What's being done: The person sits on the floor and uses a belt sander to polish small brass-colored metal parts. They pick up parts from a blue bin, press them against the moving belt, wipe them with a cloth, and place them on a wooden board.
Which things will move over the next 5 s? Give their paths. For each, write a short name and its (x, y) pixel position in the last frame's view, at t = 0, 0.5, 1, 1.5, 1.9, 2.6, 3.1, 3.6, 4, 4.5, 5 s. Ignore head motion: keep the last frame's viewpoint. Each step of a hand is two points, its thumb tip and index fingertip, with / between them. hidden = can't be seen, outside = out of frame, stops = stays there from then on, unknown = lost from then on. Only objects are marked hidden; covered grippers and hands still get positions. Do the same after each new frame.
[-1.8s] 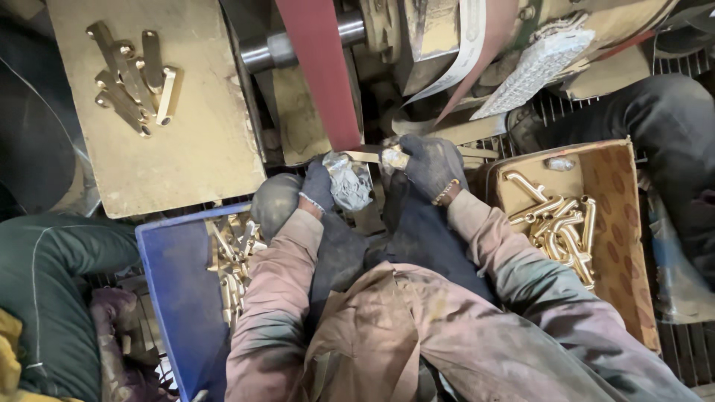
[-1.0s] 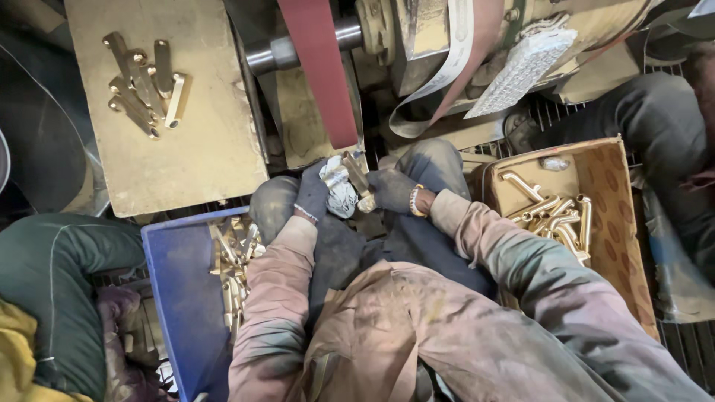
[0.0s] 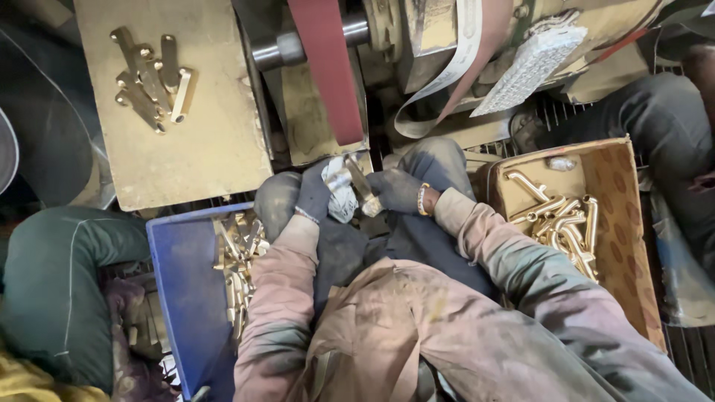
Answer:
brass lever handle: (359, 180) (360, 219) (282, 218) hidden hidden hidden hidden hidden hidden hidden hidden
brass lever handle: hidden hidden hidden (23, 194) (23, 194) (23, 194) (23, 194) (134, 124) (153, 151) (211, 257) (339, 318)
gray cloth rag: (341, 194) (346, 224) (279, 240) (261, 278) (272, 264) (261, 246) (212, 226) (157, 160) (181, 182) (250, 270) (319, 285)
left hand: (348, 172)/(350, 156) (364, 217)/(356, 191) (244, 223)/(252, 208) (231, 258)/(236, 253) (247, 248)/(251, 247) (268, 243)/(260, 232) (203, 211)/(191, 202) (165, 169)/(149, 158) (184, 191)/(180, 183) (238, 257)/(241, 246) (309, 237)/(321, 219)
right hand: (372, 203)/(371, 190) (367, 217)/(365, 206) (366, 216)/(357, 199) (363, 212)/(359, 197) (360, 212)/(361, 196) (369, 211)/(365, 198) (368, 214)/(364, 199) (366, 211)/(363, 196) (367, 211)/(362, 198) (366, 218)/(359, 203) (386, 247)/(372, 220)

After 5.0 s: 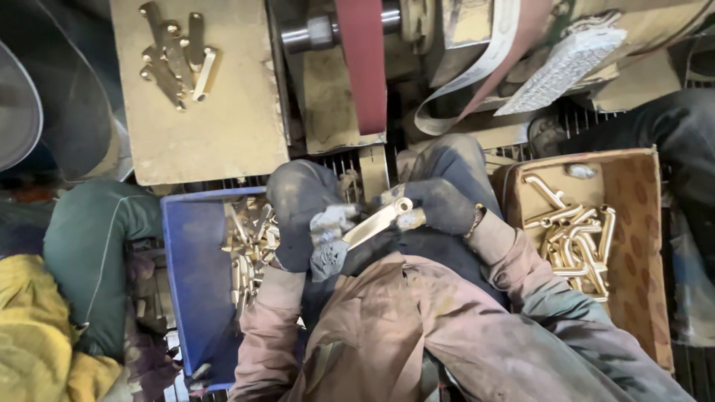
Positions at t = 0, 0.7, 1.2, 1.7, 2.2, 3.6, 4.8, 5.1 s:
brass lever handle: (373, 223) (424, 153) (396, 101) (388, 71) (394, 107) (445, 151) (397, 101) (408, 102)
gray cloth rag: (328, 256) (343, 234) (342, 182) (348, 175) (346, 181) (365, 217) (364, 171) (375, 170)
left hand: (322, 209)/(335, 192) (327, 196)/(331, 176) (338, 152)/(340, 141) (338, 142)/(342, 139) (339, 151)/(341, 141) (362, 190)/(370, 172) (352, 147)/(358, 141) (357, 146)/(363, 137)
right hand: (397, 223)/(385, 196) (408, 190)/(400, 169) (394, 137)/(390, 135) (394, 128)/(389, 129) (395, 137)/(389, 132) (422, 202)/(420, 171) (393, 140)/(400, 130) (411, 139)/(416, 132)

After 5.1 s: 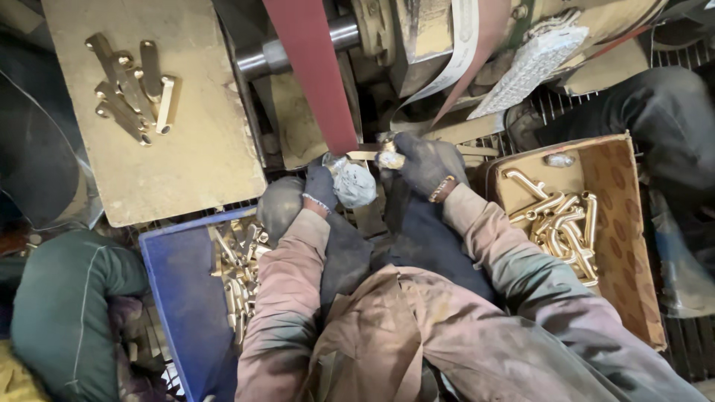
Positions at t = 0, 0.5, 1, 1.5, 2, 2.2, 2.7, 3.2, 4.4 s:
brass lever handle: (362, 155) (349, 159) (372, 154) (361, 154) (365, 157) (351, 160) (373, 175) (373, 199) (338, 165)
gray cloth rag: (354, 185) (345, 187) (362, 183) (353, 182) (357, 185) (345, 187) (349, 210) (349, 238) (330, 203)
left hand: (333, 164)/(338, 154) (327, 163)/(334, 157) (342, 176)/(345, 172) (335, 178)/(336, 176) (338, 175)/(339, 167) (331, 171)/(330, 155) (346, 186)/(347, 171) (347, 216)/(350, 192) (314, 179)/(316, 167)
right hand: (384, 156)/(389, 148) (369, 155)/(371, 151) (396, 154)/(397, 150) (384, 148)/(382, 145) (388, 149)/(385, 148) (373, 151)/(369, 150) (400, 178)/(403, 170) (404, 178)/(392, 179) (368, 154)/(359, 143)

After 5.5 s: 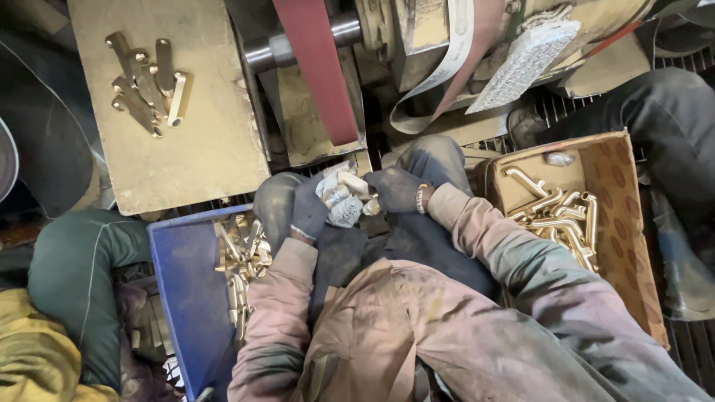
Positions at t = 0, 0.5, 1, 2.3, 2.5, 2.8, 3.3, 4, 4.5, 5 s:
brass lever handle: (353, 183) (355, 170) (355, 172) (325, 234) (320, 234) (284, 236) (235, 258) hidden hidden hidden
gray cloth rag: (342, 204) (340, 182) (343, 185) (314, 260) (308, 262) (294, 262) (255, 281) (269, 272) (253, 261) (263, 242)
left hand: (343, 191)/(342, 171) (343, 163)/(345, 153) (346, 161)/(348, 151) (281, 233)/(287, 214) (268, 244)/(287, 224) (233, 262)/(252, 237) (215, 294)/(225, 277) (253, 265)/(255, 262) (248, 252)/(236, 242) (270, 239)/(256, 220)
right hand: (371, 205)/(371, 187) (365, 192)/(365, 181) (363, 192)/(362, 183) (346, 240)/(337, 217) (352, 233)/(345, 204) (369, 209)/(374, 195) (368, 208)/(371, 190) stops

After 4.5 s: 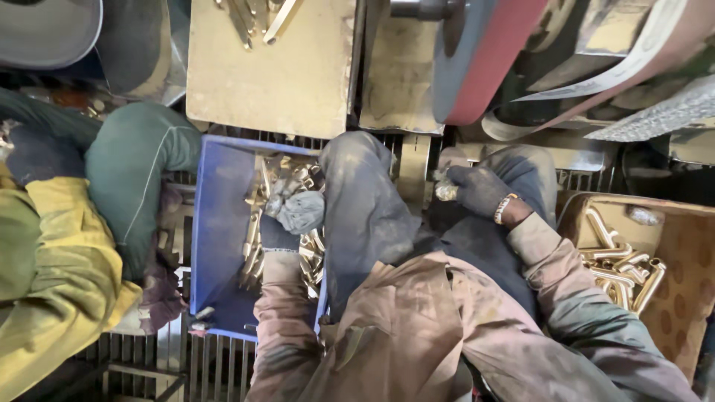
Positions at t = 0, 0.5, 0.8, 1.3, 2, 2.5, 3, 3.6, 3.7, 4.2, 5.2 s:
brass lever handle: (280, 19) (280, 19) (280, 19) (284, 27) (282, 99) (339, 178) (433, 211) (432, 201) (426, 190) (425, 138) (425, 154)
gray cloth rag: (301, 211) (323, 196) (294, 153) (275, 48) (291, 143) (312, 220) (395, 229) (397, 229) (394, 216) (395, 164) (400, 181)
left hand: (300, 200)/(289, 186) (331, 196)/(323, 173) (289, 145)/(290, 125) (280, 50)/(273, 48) (285, 120)/(288, 123) (307, 195)/(322, 204) (401, 215)/(409, 197) (391, 191)/(395, 173) (393, 186)/(400, 169) (400, 138)/(405, 123) (403, 158)/(411, 144)
right hand: (441, 191)/(448, 179) (441, 195)/(448, 185) (441, 193)/(441, 180) (440, 191)/(435, 176) (436, 191)/(433, 178) (440, 200)/(430, 188) (477, 203)/(463, 196) (470, 216)/(466, 182) (467, 198)/(465, 172) (461, 138)/(456, 141) (468, 157)/(462, 145)

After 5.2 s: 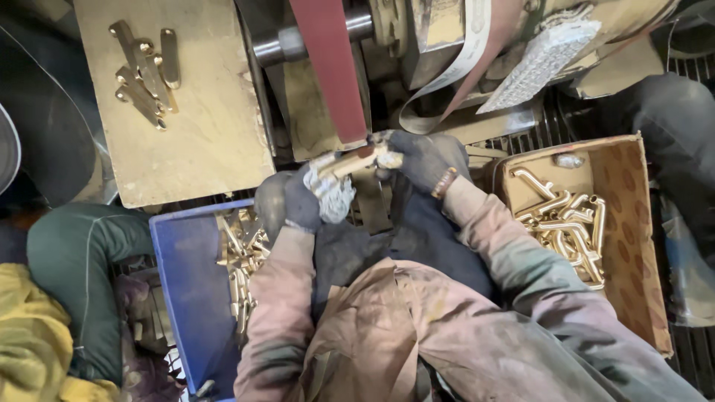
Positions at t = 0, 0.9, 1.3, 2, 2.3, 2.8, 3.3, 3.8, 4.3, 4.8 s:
brass lever handle: (352, 163) (376, 219) (375, 215) (376, 150) (377, 146) (362, 149) (369, 145) (360, 145) (370, 143) (376, 142)
gray cloth rag: (333, 197) (347, 253) (347, 249) (356, 180) (360, 173) (352, 172) (358, 170) (354, 170) (361, 170) (364, 168)
left hand: (328, 175)/(332, 160) (328, 212)/(321, 195) (324, 213)/(312, 191) (355, 155)/(361, 150) (355, 148)/(359, 141) (341, 153)/(348, 144) (347, 148)/(354, 137) (339, 147)/(348, 138) stops
right hand: (382, 156)/(375, 147) (403, 227)/(392, 196) (405, 226)/(395, 192) (398, 170)/(413, 154) (390, 156)/(403, 139) (377, 148)/(382, 133) (391, 148)/(394, 136) (383, 142)/(386, 138) (391, 140)/(391, 140) (399, 139)/(398, 140)

